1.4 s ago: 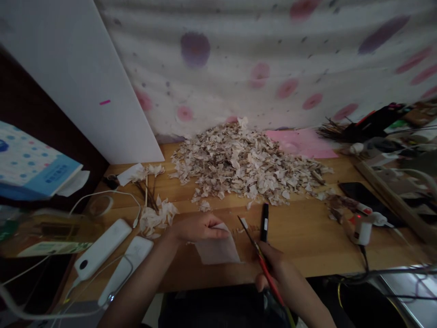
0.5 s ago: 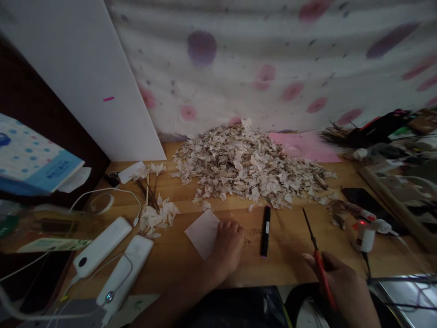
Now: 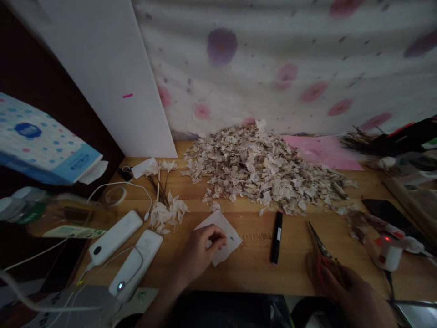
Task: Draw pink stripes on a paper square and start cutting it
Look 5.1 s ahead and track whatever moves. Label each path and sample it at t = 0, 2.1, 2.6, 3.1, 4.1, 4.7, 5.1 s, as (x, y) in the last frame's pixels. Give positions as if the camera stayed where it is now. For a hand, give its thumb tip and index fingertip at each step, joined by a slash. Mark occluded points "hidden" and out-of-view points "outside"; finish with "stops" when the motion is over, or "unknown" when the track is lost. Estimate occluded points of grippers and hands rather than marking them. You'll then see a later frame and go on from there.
white paper square: (220, 236) (228, 230) (219, 233) (227, 241) (247, 240) stops
red and yellow-handled scissors: (326, 258) (316, 253) stops
black marker with pink tip: (277, 237) (277, 237) (277, 237) (277, 237) (306, 258) (278, 249) (274, 254)
small black marker cap: hidden hidden hidden hidden (273, 258) (250, 251) (244, 264)
left hand: (226, 240)/(226, 244) (245, 253)/(241, 244) (227, 260)/(228, 252) (214, 244)/(218, 242) (208, 274)/(207, 242) (206, 211)/(203, 204) (211, 216)/(218, 209)

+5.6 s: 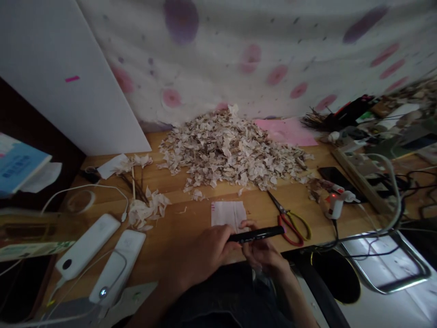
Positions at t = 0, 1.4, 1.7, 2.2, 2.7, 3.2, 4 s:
black marker with pink tip: (254, 235) (372, 253) (347, 247) (323, 251) (266, 250) (250, 263) (247, 266)
small black marker cap: hidden (187, 208) (188, 194) stops
left hand: (237, 244)/(237, 244) (191, 204)/(188, 207) (198, 210)/(198, 199) (225, 232)/(225, 219) (217, 230)/(221, 220) (218, 230)/(223, 216) (221, 229)/(223, 215)
right hand: (253, 246)/(253, 251) (367, 229)/(326, 230) (343, 224)/(302, 223) (294, 234)/(293, 244) (234, 231)/(244, 242) (228, 236)/(231, 248) (223, 238)/(229, 246)

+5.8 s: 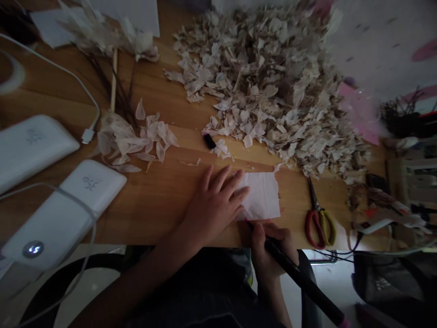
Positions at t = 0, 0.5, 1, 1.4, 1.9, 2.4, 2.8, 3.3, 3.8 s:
white paper square: (258, 196) (259, 196) (258, 196) (258, 196) (260, 197) (259, 197) (259, 196) (263, 204) (260, 203)
black marker with pink tip: (295, 272) (284, 269) (282, 273) (292, 276) (284, 268) (282, 268) (296, 274) (299, 270) (294, 269)
right hand: (256, 221)/(257, 231) (245, 218)/(248, 228) (244, 220)/(247, 231) (253, 225)/(254, 236) (246, 221)/(248, 232) (245, 220)/(247, 231) (256, 226)/(256, 236) (261, 222)/(261, 233) (255, 224)/(256, 232)

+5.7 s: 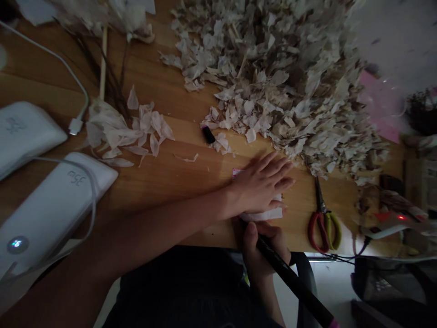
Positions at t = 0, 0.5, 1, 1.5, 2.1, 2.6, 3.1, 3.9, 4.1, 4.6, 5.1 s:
black marker with pink tip: hidden hidden hidden (283, 283) (297, 283) (290, 274) (289, 278) (291, 280) (308, 282) (296, 272) (294, 273)

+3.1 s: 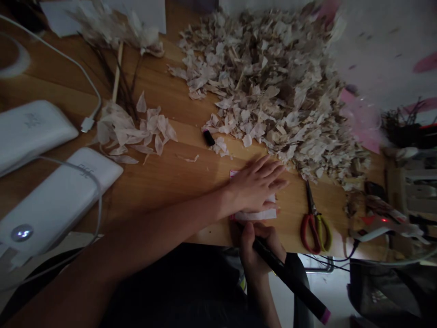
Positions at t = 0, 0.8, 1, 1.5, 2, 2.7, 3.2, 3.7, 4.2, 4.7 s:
black marker with pink tip: (282, 272) (284, 272) (299, 274) (289, 265) (286, 266) (283, 270) (283, 271) (283, 273) stops
right hand: (248, 222)/(247, 233) (247, 223)/(245, 234) (257, 224)/(255, 235) (252, 217)/(252, 227) (249, 218)/(249, 225) stops

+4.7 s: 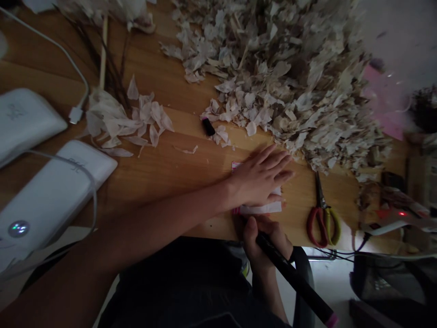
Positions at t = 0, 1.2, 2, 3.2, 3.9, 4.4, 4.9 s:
black marker with pink tip: (289, 272) (295, 262) (291, 262) (294, 269) (293, 263) (293, 267) (296, 268)
right hand: (249, 214)/(250, 227) (257, 214)/(261, 214) (254, 213)/(260, 216) (256, 214)/(255, 225) (254, 211)/(255, 220) (255, 213)/(254, 224) (254, 213)/(254, 224)

